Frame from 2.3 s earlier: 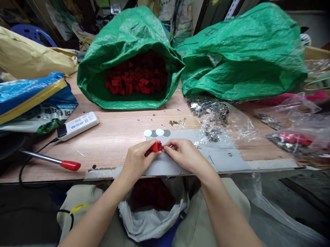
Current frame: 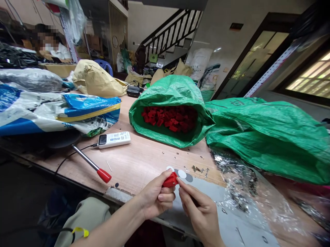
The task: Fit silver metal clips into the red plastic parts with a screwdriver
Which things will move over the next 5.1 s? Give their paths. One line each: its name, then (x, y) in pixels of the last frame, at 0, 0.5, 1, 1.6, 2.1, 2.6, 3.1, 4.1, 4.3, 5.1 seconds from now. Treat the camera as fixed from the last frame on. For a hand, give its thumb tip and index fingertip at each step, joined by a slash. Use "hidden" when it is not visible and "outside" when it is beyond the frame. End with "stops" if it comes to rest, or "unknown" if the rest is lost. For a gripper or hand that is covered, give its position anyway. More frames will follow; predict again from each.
red plastic part: hidden hidden (169, 132) (172, 180) (171, 177) (173, 177) (172, 182) (175, 184) (176, 186) (174, 187)
small yellow-handled screwdriver: (190, 195) (184, 132) (192, 149) (204, 174) (195, 170) (194, 177) (186, 180) (186, 177) (185, 178) (221, 199)
right hand: (183, 187)/(177, 175) (179, 131)/(181, 127) (170, 137)/(170, 137) (196, 171)/(193, 169) (190, 171)/(188, 171) (183, 174)/(184, 171) (175, 177)/(175, 171) (182, 177)/(179, 185) (181, 183)/(177, 187) (220, 203)/(219, 207)

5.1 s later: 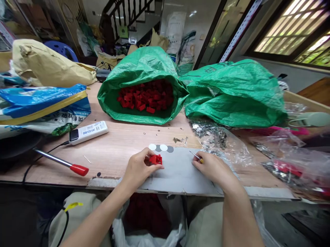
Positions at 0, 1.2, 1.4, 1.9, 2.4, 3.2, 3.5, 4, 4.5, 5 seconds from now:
small yellow-handled screwdriver: (198, 158) (166, 156) (170, 158) (168, 158) (170, 157) (172, 163) stops
right hand: (197, 162)/(197, 165) (159, 155)/(164, 160) (161, 157)/(162, 163) (162, 156)/(163, 160) (163, 157)/(162, 160) (169, 163)/(163, 164) (169, 162)/(162, 163) (168, 163)/(162, 164) (168, 163)/(163, 165) (167, 162)/(165, 167)

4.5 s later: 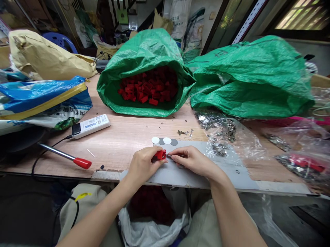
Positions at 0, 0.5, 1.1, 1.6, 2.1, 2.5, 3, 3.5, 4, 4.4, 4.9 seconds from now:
red plastic part: (161, 155) (161, 154) (161, 153) (161, 154) (161, 155) (151, 149) (150, 148) hidden hidden hidden hidden
red plastic part: hidden hidden hidden hidden hidden hidden hidden hidden (153, 100) (147, 138) (157, 145)
small yellow-handled screwdriver: (175, 156) (175, 155) (175, 155) (173, 155) (174, 155) (169, 158) (171, 160) (183, 135) (171, 142) (162, 148) (184, 130)
left hand: (165, 159)/(164, 153) (165, 159)/(163, 153) (165, 158)/(164, 152) (166, 159)/(164, 153) (166, 159)/(164, 153) (148, 138)/(154, 155) (148, 136)/(152, 152) (171, 220)/(164, 197) (167, 157)/(168, 153) (150, 136)/(151, 136) (161, 150)/(155, 139)
right hand: (171, 157)/(166, 159) (171, 156)/(169, 161) (170, 156)/(168, 161) (170, 155)/(167, 159) (170, 155)/(168, 159) (163, 157)/(155, 144) (160, 153)/(152, 145) (177, 123)/(177, 119) (152, 103)/(153, 102) (154, 146)/(153, 142) (180, 131)/(180, 133)

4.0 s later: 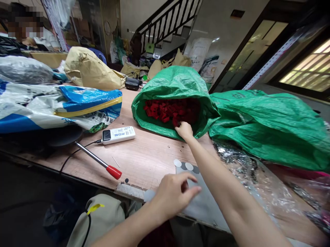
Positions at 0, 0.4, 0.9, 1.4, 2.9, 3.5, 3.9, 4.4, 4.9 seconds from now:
red plastic part: (176, 123) (174, 161) (187, 172) (188, 173) (187, 175) (188, 177) (187, 175) (187, 174) (185, 173)
small yellow-handled screwdriver: (199, 172) (190, 176) (205, 160) (216, 169) (204, 172) (202, 175) (196, 172) stops
left hand: (200, 188)/(198, 182) (179, 161)/(177, 159) (194, 178)/(185, 164) (186, 168)/(185, 165) (185, 167)/(187, 168) (191, 173)/(189, 171) (187, 168)/(187, 168) (187, 167)/(189, 169) (183, 166)/(186, 168)
right hand: (175, 126)/(175, 125) (182, 171)/(178, 166) (201, 160)/(200, 162) (207, 166)/(205, 166) (194, 171)/(193, 169) (191, 175)/(189, 169) (195, 174)/(188, 178) (194, 173)/(193, 182) (191, 175)/(184, 178)

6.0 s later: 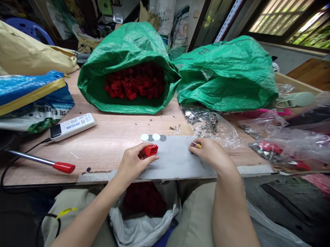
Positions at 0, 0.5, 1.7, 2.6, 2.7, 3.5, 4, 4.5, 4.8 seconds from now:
small yellow-handled screwdriver: (197, 145) (198, 146) (160, 140) (160, 142) (160, 143) (160, 146) (165, 152) stops
left hand: (157, 157)/(154, 147) (159, 160)/(156, 148) (154, 153)/(147, 151) (154, 154)/(148, 154) (154, 155)/(150, 153) (154, 154)/(154, 147) (153, 156)/(156, 145) (153, 156)/(156, 149) (154, 155)/(155, 152)
right hand: (193, 149)/(193, 150) (195, 149)/(194, 150) (152, 141)/(158, 144) (152, 144)/(159, 146) (154, 146)/(158, 146) (155, 147)/(156, 149) (164, 153)/(160, 153) (164, 153)/(159, 154) (162, 153)/(159, 156)

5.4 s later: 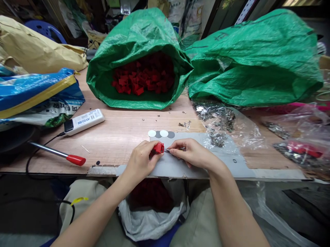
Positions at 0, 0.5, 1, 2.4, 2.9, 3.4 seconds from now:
red plastic part: (159, 148) (159, 147) (159, 147) (146, 141) (156, 163) hidden
small yellow-handled screwdriver: (174, 150) (174, 149) (174, 149) (163, 148) (182, 131) (155, 108)
left hand: (161, 152)/(162, 147) (160, 153)/(161, 147) (161, 152)/(162, 148) (144, 133)/(148, 140) (163, 167)/(157, 165) (169, 161)/(166, 156)
right hand: (169, 151)/(168, 155) (168, 151)/(168, 154) (169, 151)/(169, 154) (156, 147)/(148, 137) (177, 124)/(176, 117) (145, 106)/(147, 106)

